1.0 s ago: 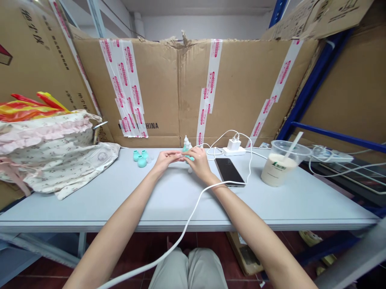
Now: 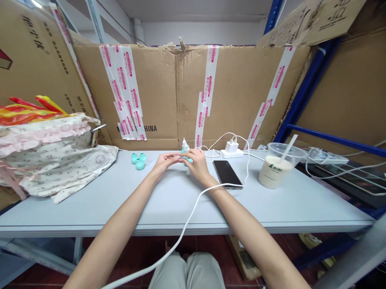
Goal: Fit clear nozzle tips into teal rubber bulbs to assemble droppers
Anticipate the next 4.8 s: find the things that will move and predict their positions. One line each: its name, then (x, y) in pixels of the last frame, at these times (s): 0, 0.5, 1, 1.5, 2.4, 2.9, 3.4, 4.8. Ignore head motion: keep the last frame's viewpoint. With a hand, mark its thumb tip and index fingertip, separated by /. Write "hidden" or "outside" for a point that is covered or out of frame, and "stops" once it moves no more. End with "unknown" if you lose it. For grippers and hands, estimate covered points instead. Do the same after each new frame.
small clear nozzle tip: (188, 173) (188, 173) (188, 173) (188, 173) (188, 173) (187, 172) (185, 171) (183, 154)
left hand: (180, 158)/(181, 155) (179, 156)/(181, 154) (179, 156)/(181, 155) (180, 157)/(181, 155) (179, 155)/(181, 152) (173, 151)/(177, 149) (175, 154)/(178, 153) (182, 159)/(182, 156)

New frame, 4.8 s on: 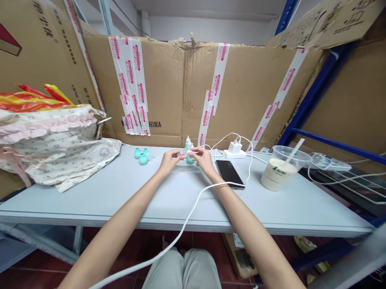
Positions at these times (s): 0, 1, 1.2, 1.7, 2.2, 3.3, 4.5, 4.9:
teal rubber bulb: (143, 160) (143, 160) (143, 160) (143, 160) (143, 160) (139, 161) (179, 164) (180, 165)
clear nozzle body: (182, 154) (183, 156) (183, 159) (184, 164) (184, 159) (187, 158) (185, 162) (185, 164)
small clear nozzle tip: (188, 152) (187, 155) (187, 158) (188, 163) (188, 158) hidden hidden hidden
left hand: (186, 156)/(186, 153) (186, 159)/(188, 156) (186, 160)/(189, 159) (185, 164)/(188, 163) (187, 161)/(188, 151) (148, 157)/(141, 156) (184, 166)/(183, 164) (185, 169)/(182, 166)
right hand: (188, 152)/(188, 151) (187, 156)/(190, 158) (187, 159)/(190, 161) (188, 162)/(189, 165) (186, 159)/(185, 152) (186, 156)/(187, 154) (185, 163)/(185, 162) (184, 166)/(183, 165)

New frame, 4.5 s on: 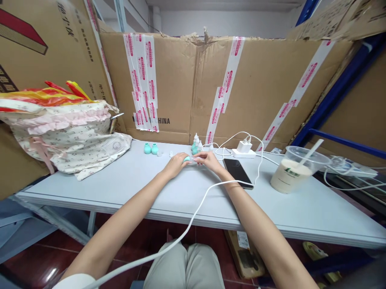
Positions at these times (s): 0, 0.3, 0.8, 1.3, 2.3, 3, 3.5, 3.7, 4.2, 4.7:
teal rubber bulb: (187, 160) (188, 161) (186, 151) (191, 154) (191, 158) (191, 158) (190, 159) (191, 156) (212, 140) (214, 148)
clear nozzle body: (193, 159) (193, 161) (193, 149) (191, 146) (187, 152) (188, 152) (187, 152) (191, 146) (217, 131) hidden
small clear nozzle tip: hidden hidden (198, 147) (190, 138) (185, 147) (186, 147) (185, 148) (190, 139) (221, 124) hidden
left hand: (192, 162)/(191, 160) (192, 165)/(190, 163) (190, 151)/(192, 147) unknown
right hand: (194, 160)/(193, 159) (192, 162)/(191, 161) (195, 151)/(198, 140) (187, 157)/(188, 151) (188, 160)/(186, 154) (189, 161)/(187, 156) (186, 163)/(185, 158) (188, 156)/(188, 153) (207, 142)/(207, 137) unknown

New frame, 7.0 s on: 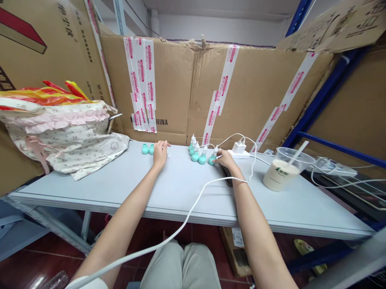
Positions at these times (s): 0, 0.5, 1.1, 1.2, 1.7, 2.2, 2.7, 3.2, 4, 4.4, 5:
left hand: (166, 142)/(170, 148) (166, 142)/(170, 148) (167, 142)/(171, 148) (167, 142)/(171, 148) (166, 141)/(170, 147) (164, 141)/(169, 146) (165, 141)/(170, 146) (166, 141)/(170, 147) (166, 141)/(170, 147) (161, 140)/(166, 145) (140, 142)/(143, 141)
right hand: (214, 162)/(213, 156) (212, 160)/(211, 156) (211, 160)/(211, 156) (211, 161)/(211, 156) (204, 146)/(208, 145) (202, 149)/(207, 149) (203, 149)/(207, 149) (214, 156)/(211, 149) (214, 156)/(210, 149) (214, 161)/(211, 154) (220, 147)/(221, 139)

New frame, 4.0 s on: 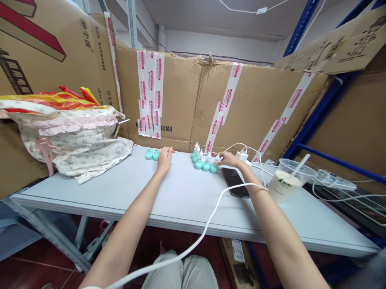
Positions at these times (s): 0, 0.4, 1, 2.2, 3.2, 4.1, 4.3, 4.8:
clear nozzle body: hidden hidden hidden (149, 151) (157, 145) (188, 163) stops
left hand: (171, 148)/(175, 154) (166, 146)/(171, 152) (145, 148)/(149, 146) (149, 150)/(153, 148) (159, 145)/(158, 143) (191, 164)/(193, 159) stops
right hand: (217, 164)/(214, 157) (218, 169)/(214, 162) (224, 156)/(225, 148) (164, 160)/(163, 157) (166, 160)/(165, 161) (194, 160)/(191, 159) stops

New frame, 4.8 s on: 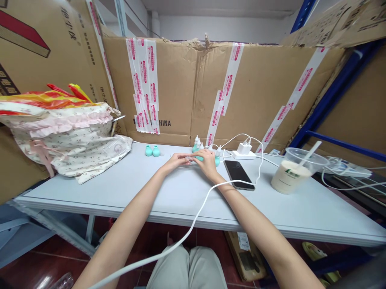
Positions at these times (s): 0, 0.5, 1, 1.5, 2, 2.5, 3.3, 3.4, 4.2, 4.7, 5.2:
clear nozzle body: (190, 158) (189, 157) (189, 156) (166, 143) (169, 144) (173, 148) (187, 154) (187, 154) (189, 158) (192, 157) (194, 157)
small clear nozzle tip: (172, 157) (172, 157) (172, 157) (172, 157) (172, 157) (180, 154) (192, 152) (192, 152) (193, 157) (195, 157) (198, 155)
left hand: (191, 160)/(194, 156) (190, 156)/(192, 156) (190, 155)/(191, 154) (167, 140)/(167, 140) (167, 143)/(168, 139) (174, 146)/(178, 144) (190, 155)/(191, 156) (190, 154)/(191, 155) (191, 159)/(191, 159) (192, 159)/(194, 156) (172, 148)/(166, 139)
right hand: (193, 156)/(190, 156) (191, 158)/(190, 154) (191, 157)/(190, 153) (191, 161)/(185, 159) (178, 157)/(176, 150) (178, 154)/(181, 154) (192, 152)/(194, 152) (192, 152)/(194, 152) (192, 155)/(192, 156) (189, 154)/(189, 148) (191, 153)/(191, 155)

